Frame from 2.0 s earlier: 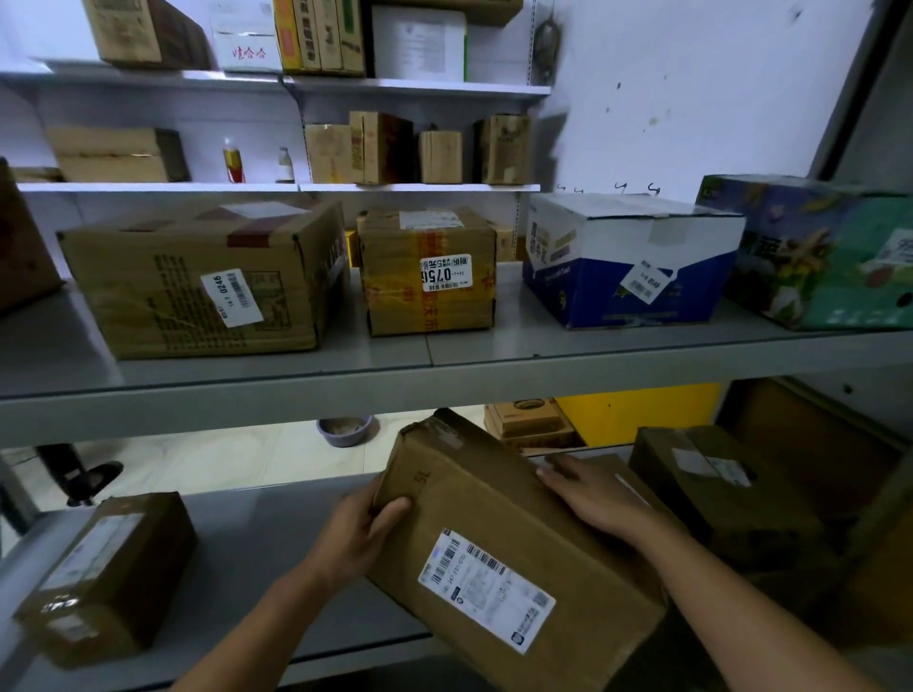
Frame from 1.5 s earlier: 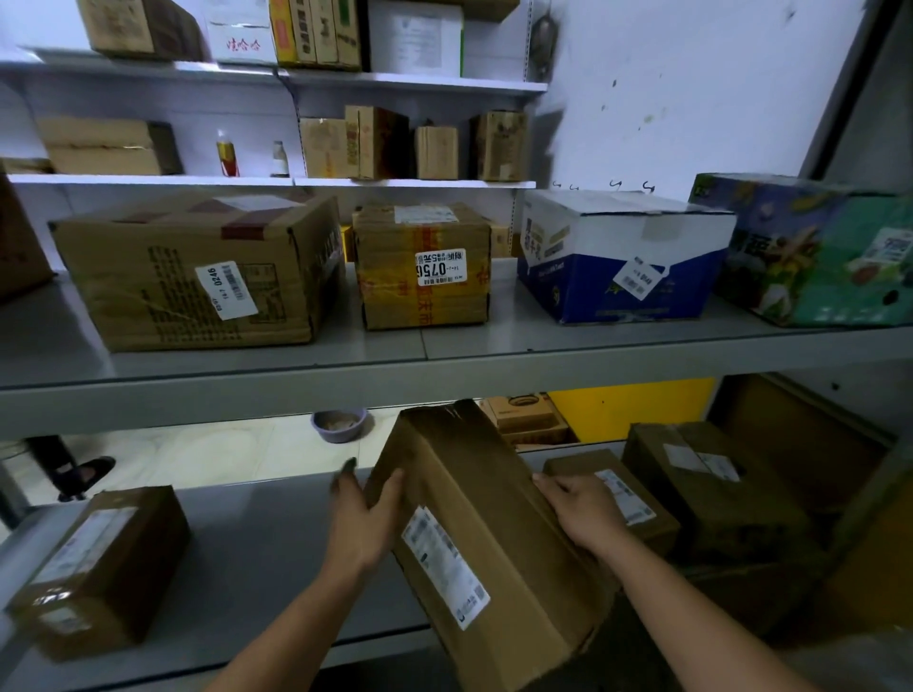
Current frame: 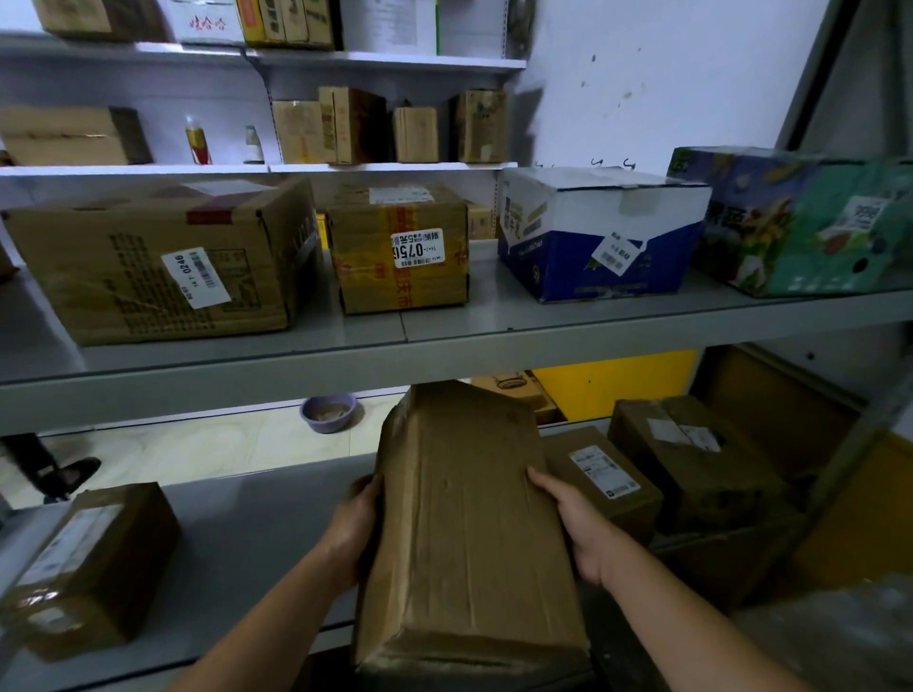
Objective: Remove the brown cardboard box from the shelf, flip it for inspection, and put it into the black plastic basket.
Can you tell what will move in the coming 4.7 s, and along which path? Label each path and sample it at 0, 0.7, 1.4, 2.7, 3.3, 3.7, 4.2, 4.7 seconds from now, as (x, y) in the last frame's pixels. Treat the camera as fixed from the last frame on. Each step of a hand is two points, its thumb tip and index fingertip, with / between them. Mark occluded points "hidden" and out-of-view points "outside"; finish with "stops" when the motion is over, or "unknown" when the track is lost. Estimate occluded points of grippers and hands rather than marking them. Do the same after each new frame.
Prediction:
long brown cardboard box: (468, 528) (466, 536) (469, 501) (456, 477) (481, 454) (474, 453) (508, 449) (632, 441)
left hand: (384, 476)/(391, 486) (422, 487)/(409, 495) (381, 491)/(404, 485) (403, 464)/(415, 471) (449, 469)/(436, 449) (442, 472)/(426, 444) (479, 469)/(444, 429) (587, 465)/(556, 426)
right hand: (519, 469)/(509, 492) (506, 472)/(504, 465) (525, 449)/(525, 468) (492, 474)/(522, 453) (498, 481)/(550, 441) (477, 504)/(564, 422) (527, 492)/(564, 438) (649, 481)/(685, 441)

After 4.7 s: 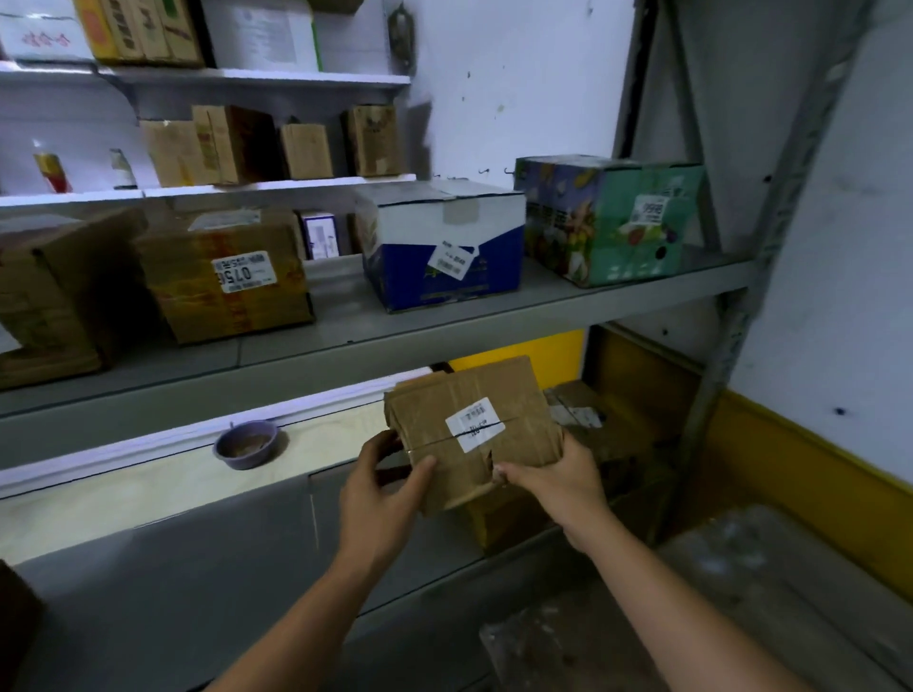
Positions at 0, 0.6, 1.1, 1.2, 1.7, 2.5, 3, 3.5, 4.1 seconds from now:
long brown cardboard box: (474, 432) (643, 446) (811, 560) (868, 601) outside hidden hidden hidden hidden
left hand: (430, 461)/(404, 429) (523, 411)/(517, 391) (677, 456)/(706, 506) (718, 476)/(751, 533) outside unknown
right hand: (490, 466)/(525, 424) (678, 519)/(731, 484) outside outside unknown

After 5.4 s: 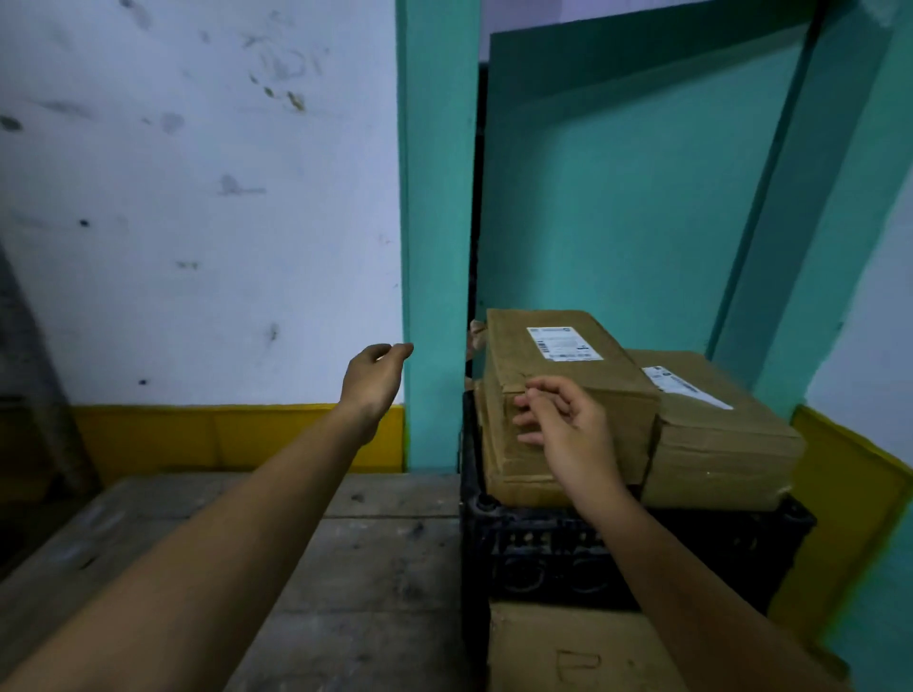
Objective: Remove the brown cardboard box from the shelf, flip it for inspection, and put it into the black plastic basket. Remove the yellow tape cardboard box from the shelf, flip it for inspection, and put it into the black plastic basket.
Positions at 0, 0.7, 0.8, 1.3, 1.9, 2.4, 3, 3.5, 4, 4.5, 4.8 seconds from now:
left hand: (406, 341)/(399, 346) outside outside outside outside outside outside outside outside outside outside
right hand: (531, 393)/(523, 388) (101, 421)/(90, 415) (24, 442)/(12, 435) outside outside outside outside outside outside outside outside

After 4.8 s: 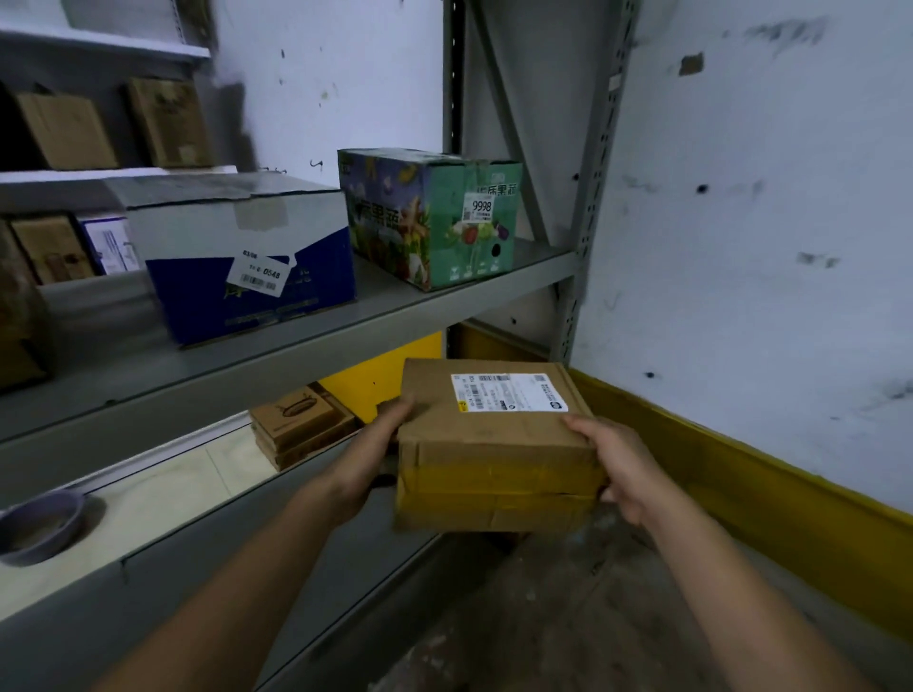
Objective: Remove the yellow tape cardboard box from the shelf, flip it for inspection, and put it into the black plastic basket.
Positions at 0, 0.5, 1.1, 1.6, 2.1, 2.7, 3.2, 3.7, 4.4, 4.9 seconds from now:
cardboard box with yellow tape: (495, 445) (518, 428) (538, 414) (534, 414) (508, 417) (537, 399) (492, 405) (500, 434) stops
left hand: (410, 393)/(422, 404) (404, 355)/(440, 377) (428, 350)/(451, 375) (444, 366)/(460, 375) (478, 384)/(464, 369) (426, 362)/(408, 363) (414, 378)/(418, 392) (402, 380)/(411, 399) (420, 389)/(417, 406) (430, 392)/(426, 389)
right hand: (561, 409)/(563, 407) (596, 389)/(600, 374) (599, 405)/(603, 382) (637, 399)/(615, 405) (577, 394)/(585, 367) (609, 397)/(590, 401) (590, 401)/(579, 405) (587, 395)/(554, 423) (599, 382)/(590, 398) (579, 388)/(586, 407)

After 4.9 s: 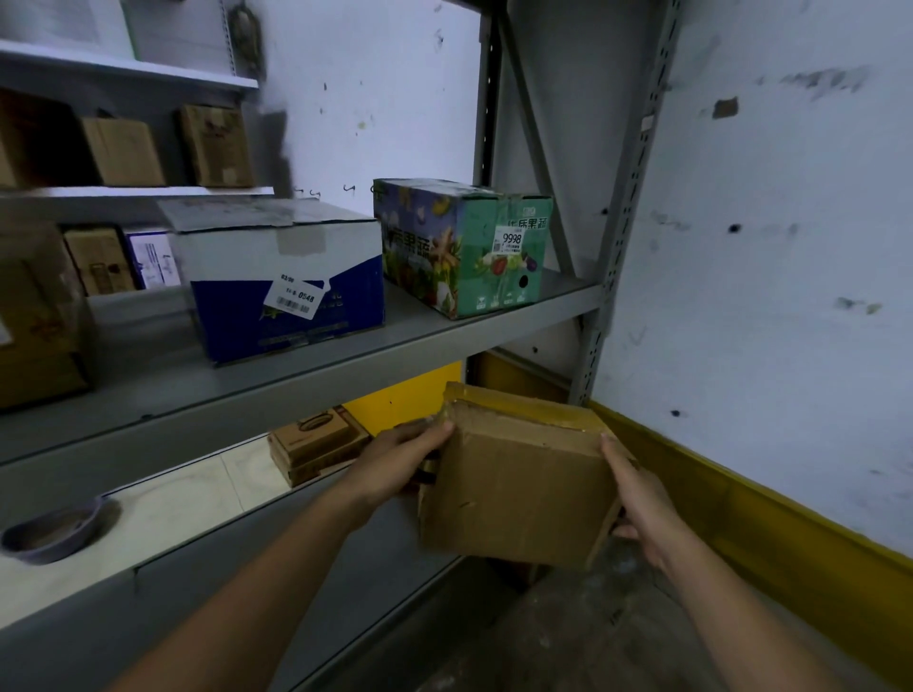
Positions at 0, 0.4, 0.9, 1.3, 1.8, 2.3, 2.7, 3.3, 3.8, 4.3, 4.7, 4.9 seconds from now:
cardboard box with yellow tape: (521, 475) (539, 445) (563, 436) (570, 434) (651, 417) (807, 424) outside outside hidden hidden hidden hidden
left hand: (453, 423)/(448, 418) (469, 451)/(455, 400) (496, 427)/(479, 400) (504, 427)/(490, 420) (573, 398)/(586, 394) (693, 389)/(691, 389) (826, 512)/(854, 492) unknown
right hand: (604, 426)/(610, 445) (616, 423)/(626, 434) (658, 426)/(664, 421) (675, 424)/(676, 415) (826, 419)/(809, 411) outside outside unknown

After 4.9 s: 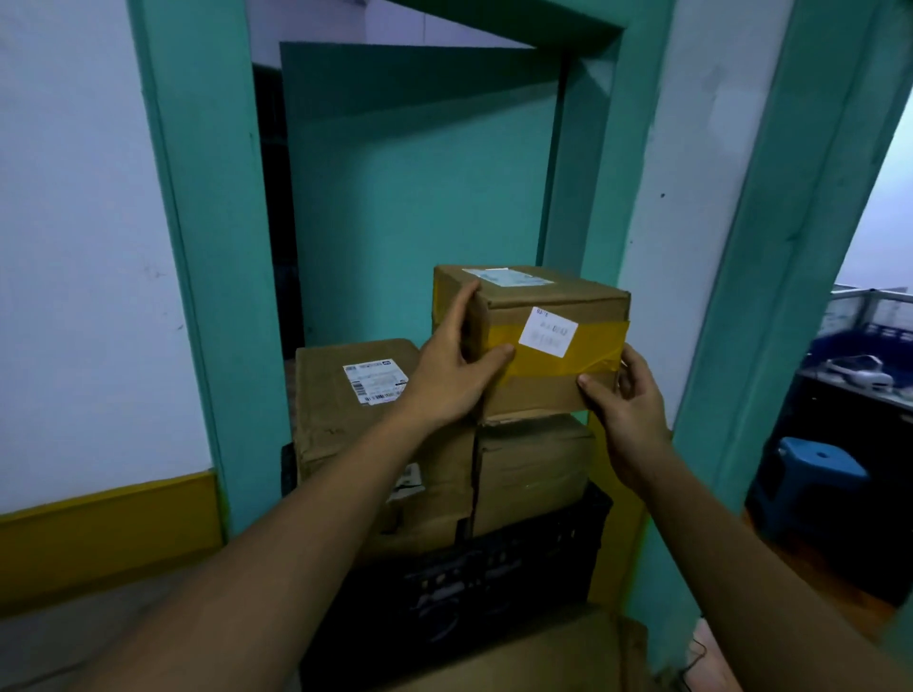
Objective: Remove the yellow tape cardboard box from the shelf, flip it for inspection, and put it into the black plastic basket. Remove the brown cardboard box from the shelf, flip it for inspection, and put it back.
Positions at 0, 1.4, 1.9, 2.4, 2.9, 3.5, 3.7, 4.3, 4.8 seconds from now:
cardboard box with yellow tape: (532, 340) (470, 366) (471, 363) (476, 346) (476, 346) hidden hidden hidden hidden
left hand: (508, 342)/(474, 275) (483, 392)/(455, 328) (486, 383)/(448, 316) (377, 377)/(334, 328) outside unknown
right hand: (579, 375)/(608, 341) (537, 403)/(541, 376) (566, 369)/(577, 346) (441, 393)/(437, 393) outside outside outside outside outside

